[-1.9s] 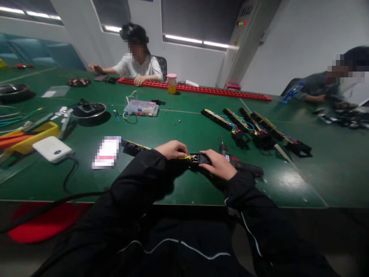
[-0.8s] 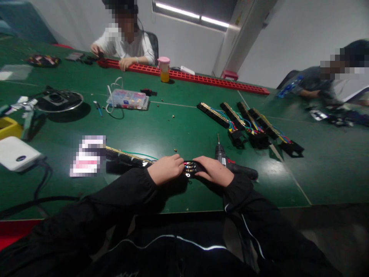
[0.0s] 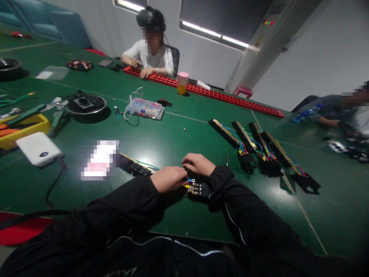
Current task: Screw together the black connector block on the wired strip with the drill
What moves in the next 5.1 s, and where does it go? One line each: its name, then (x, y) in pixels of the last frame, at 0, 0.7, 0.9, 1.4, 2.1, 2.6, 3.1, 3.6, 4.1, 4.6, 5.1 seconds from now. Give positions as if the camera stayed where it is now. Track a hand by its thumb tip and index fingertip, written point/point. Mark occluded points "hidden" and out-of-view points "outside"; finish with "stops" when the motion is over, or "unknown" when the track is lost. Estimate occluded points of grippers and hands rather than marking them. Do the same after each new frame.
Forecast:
black wired strip with connector block: (155, 174) (156, 174) (155, 174) (155, 175) (155, 182) (155, 181) (155, 179) stops
left hand: (187, 182)/(184, 181) (186, 182)/(188, 180) (186, 182)/(188, 182) (187, 187)/(190, 187) (188, 195)/(188, 196) (190, 194)/(188, 194) (191, 193)/(190, 196) (190, 193)/(189, 196) (192, 195)/(190, 196) stops
right hand: (185, 166)/(183, 166) (195, 181)/(195, 181) (194, 183)/(194, 182) (193, 189)/(194, 187) (203, 205)/(196, 194) (203, 204)/(196, 194) (204, 204)/(197, 194) (204, 206)/(197, 190) (239, 199)/(235, 179) (205, 206)/(200, 192) (205, 206)/(201, 197)

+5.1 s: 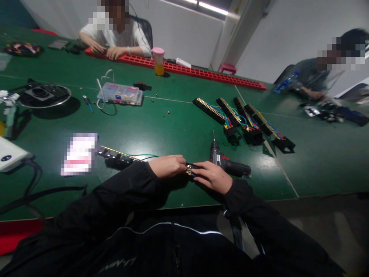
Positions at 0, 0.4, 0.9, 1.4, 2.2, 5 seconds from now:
black and red cordless drill: (223, 161) (223, 161) (220, 162) (243, 155) (235, 160) (228, 161)
right hand: (196, 178)/(191, 171) (204, 175)/(200, 163) (225, 167)/(219, 150) (237, 175)/(235, 173) (233, 181)/(223, 169) (233, 183)/(220, 178)

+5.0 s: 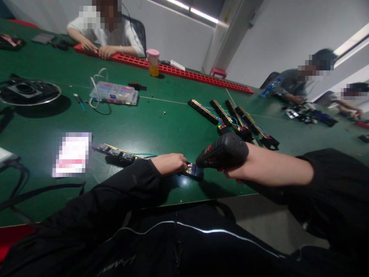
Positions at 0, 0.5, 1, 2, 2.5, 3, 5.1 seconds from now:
black wired strip with connector block: (144, 161) (144, 161) (144, 161) (148, 161) (149, 163) (147, 165) (144, 151)
black and red cordless drill: (225, 154) hidden hidden (213, 153) (210, 148) stops
left hand: (185, 169)/(182, 173) (185, 169)/(182, 173) (186, 169)/(182, 173) (180, 169)/(185, 168) (178, 169)/(179, 169) (181, 169)/(179, 169) (123, 133)/(101, 118)

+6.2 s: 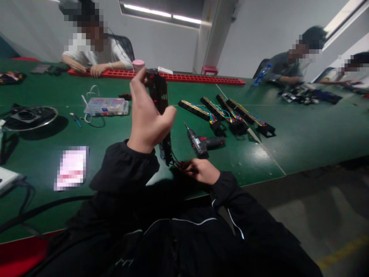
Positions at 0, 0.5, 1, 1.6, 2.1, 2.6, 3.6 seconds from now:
black wired strip with connector block: (163, 127) (159, 126) (168, 126) (172, 123) (159, 122) (150, 120) (145, 124)
left hand: (172, 109)/(155, 68) (163, 99)/(150, 78) (176, 108)/(158, 72) (179, 114)/(159, 70) (162, 111)/(131, 67) (157, 112)/(121, 67) (147, 103)/(117, 70)
right hand: (187, 173)/(184, 173) (183, 171)/(183, 172) (184, 171)/(183, 171) (183, 170)/(184, 160) (175, 166)/(169, 157) (174, 165)/(169, 155) (176, 164)/(175, 165)

